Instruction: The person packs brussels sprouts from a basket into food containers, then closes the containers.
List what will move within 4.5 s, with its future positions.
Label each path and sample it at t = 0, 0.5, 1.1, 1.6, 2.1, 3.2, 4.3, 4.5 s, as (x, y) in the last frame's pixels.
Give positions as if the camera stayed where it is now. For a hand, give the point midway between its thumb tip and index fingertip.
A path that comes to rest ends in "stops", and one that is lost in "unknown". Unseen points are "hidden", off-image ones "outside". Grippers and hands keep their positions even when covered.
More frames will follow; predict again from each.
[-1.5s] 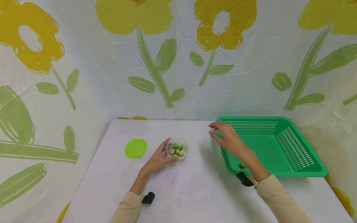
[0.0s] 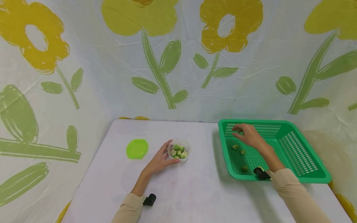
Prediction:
pale green brussels sprout: (235, 147) (235, 147) (235, 147) (234, 147) (235, 143) (238, 136) (221, 136) (217, 136)
right hand: (233, 133) (234, 138) (233, 147) (234, 149) (236, 144) (237, 137) (220, 136) (217, 137)

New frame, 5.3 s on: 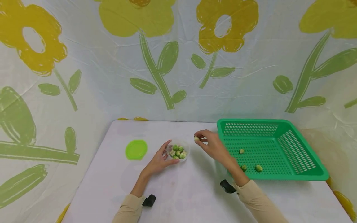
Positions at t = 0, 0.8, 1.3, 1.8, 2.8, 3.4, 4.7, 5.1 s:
pale green brussels sprout: (196, 139) (180, 147) (176, 150) (173, 154) hidden hidden hidden hidden
right hand: (195, 140) (179, 147) (174, 151) (173, 155) (174, 157) (179, 154) (209, 140) (220, 138)

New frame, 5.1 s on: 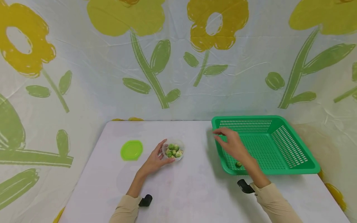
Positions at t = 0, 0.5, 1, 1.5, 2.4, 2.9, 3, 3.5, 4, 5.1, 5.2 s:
small pale brussels sprout: (236, 148) (236, 148) (236, 148) (236, 148) (236, 148) (236, 148) (235, 147) (234, 143) (233, 140) (224, 140) (221, 140)
right hand: (215, 136) (227, 136) (234, 139) (235, 143) (237, 150) (236, 150) (236, 149) (236, 146) (234, 142) (226, 142) (223, 142)

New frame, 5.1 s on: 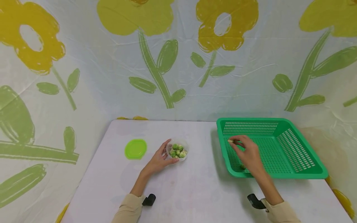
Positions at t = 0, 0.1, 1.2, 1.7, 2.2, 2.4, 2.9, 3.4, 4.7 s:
small pale brussels sprout: (230, 141) (227, 142) (200, 140) (189, 142) (184, 145) (182, 146) (181, 147) (180, 148) hidden
right hand: (232, 143) (229, 143) (200, 143) (190, 144) (184, 146) (182, 147) (180, 148) (180, 149) (185, 147)

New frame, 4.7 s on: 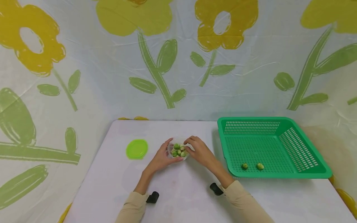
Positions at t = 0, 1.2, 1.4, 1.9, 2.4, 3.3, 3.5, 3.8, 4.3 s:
right hand: (185, 147) (209, 142) (213, 141) (227, 143) (235, 149) (240, 163) (242, 166) (243, 168) (242, 162)

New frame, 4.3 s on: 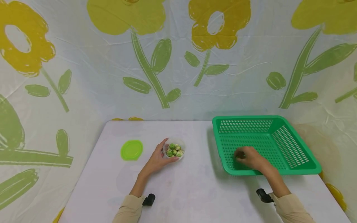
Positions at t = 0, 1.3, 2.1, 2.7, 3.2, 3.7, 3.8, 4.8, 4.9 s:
dark green brussels sprout: (237, 159) (228, 141) (214, 138) (198, 139) (186, 141) (178, 148) (177, 149) (173, 152) (173, 152)
right hand: (237, 160) (229, 142) (214, 139) (197, 141) (185, 143) (177, 150) (176, 150) (173, 157) (173, 157)

